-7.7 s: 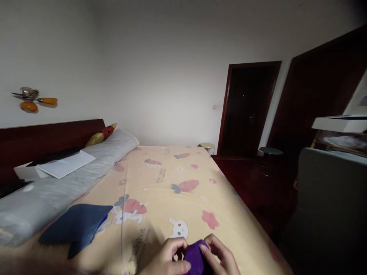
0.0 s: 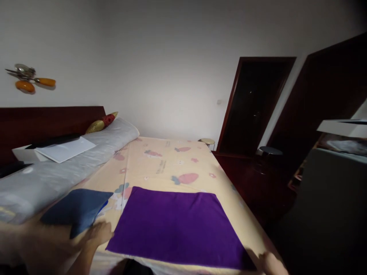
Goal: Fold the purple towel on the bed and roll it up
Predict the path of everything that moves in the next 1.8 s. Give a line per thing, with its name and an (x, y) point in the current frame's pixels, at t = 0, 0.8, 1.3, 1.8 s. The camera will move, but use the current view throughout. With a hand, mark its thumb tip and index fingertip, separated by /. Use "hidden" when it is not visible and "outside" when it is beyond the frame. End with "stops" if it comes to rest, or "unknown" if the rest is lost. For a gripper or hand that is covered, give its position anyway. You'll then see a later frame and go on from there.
left hand: (117, 232)/(112, 236) (170, 236)/(172, 221) (170, 236)/(172, 222) (131, 236)/(127, 225)

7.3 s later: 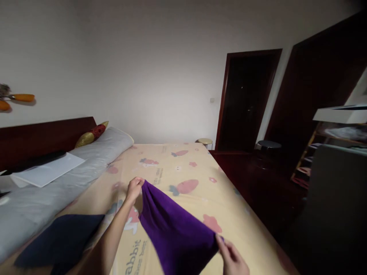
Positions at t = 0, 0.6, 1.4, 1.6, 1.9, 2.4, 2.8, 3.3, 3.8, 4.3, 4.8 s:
purple towel: (177, 233) outside outside outside outside (179, 223) (170, 213) (177, 241) (177, 240) (177, 240) (177, 236)
left hand: (147, 177)/(144, 181) (115, 237)/(121, 225) (102, 257)/(103, 250) (94, 270)/(93, 267) outside (120, 196)/(120, 193) (132, 232)/(131, 232) outside (168, 253)/(172, 233) (168, 262)/(171, 244) (168, 260)/(166, 249)
right hand: (217, 237)/(215, 238) (264, 247)/(260, 239) (274, 272)/(265, 253) outside/(274, 260) outside/(285, 266) (243, 198)/(238, 195) (222, 228)/(221, 231) outside (178, 254)/(176, 237) (173, 262)/(173, 245) (179, 256)/(175, 242)

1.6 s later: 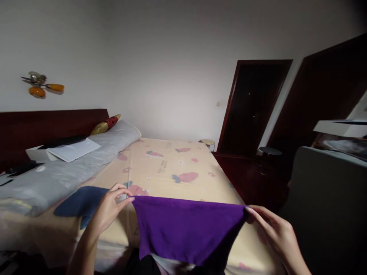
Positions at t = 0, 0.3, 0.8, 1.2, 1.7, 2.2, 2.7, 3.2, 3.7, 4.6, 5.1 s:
purple towel: (186, 231) (185, 239) (185, 186) (176, 187) (178, 212) (177, 213) (177, 215) (177, 212) (177, 215) (178, 210) (177, 210)
left hand: (134, 197)/(132, 198) (126, 203)/(123, 203) (145, 164)/(142, 164) (145, 197)/(144, 198) (149, 242)/(145, 238) (170, 220)/(174, 208) (169, 229)/(172, 216) (168, 228)/(168, 220) (150, 234)/(153, 222) (174, 208)/(177, 199) (162, 192)/(162, 185)
right hand: (249, 211)/(246, 209) (254, 213)/(252, 212) (232, 172)/(229, 174) (215, 199)/(213, 203) (210, 239)/(215, 244) (178, 222)/(176, 211) (173, 229)/(173, 217) (177, 227)/(175, 217) (193, 236)/(194, 225) (175, 211)/(174, 202) (191, 195)/(194, 190)

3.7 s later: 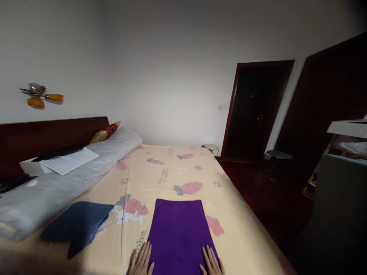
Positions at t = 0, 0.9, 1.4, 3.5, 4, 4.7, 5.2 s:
left hand: (149, 262)/(153, 246) (176, 228)/(180, 216) (163, 207)/(163, 198) unknown
right hand: (200, 265)/(201, 249) (178, 231)/(177, 220) (196, 210)/(198, 203) unknown

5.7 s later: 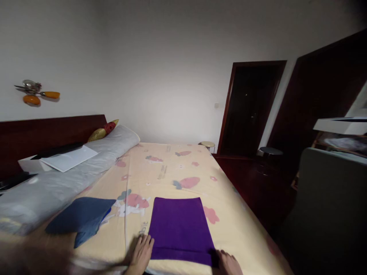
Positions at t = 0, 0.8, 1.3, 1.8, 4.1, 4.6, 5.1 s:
left hand: (147, 249)/(154, 240) (173, 272)/(182, 259) outside/(175, 255) (148, 257)/(152, 249) (147, 263)/(158, 252) (143, 252)/(151, 249) (143, 255)/(147, 249)
right hand: (225, 262)/(213, 252) (214, 258)/(203, 246) unknown

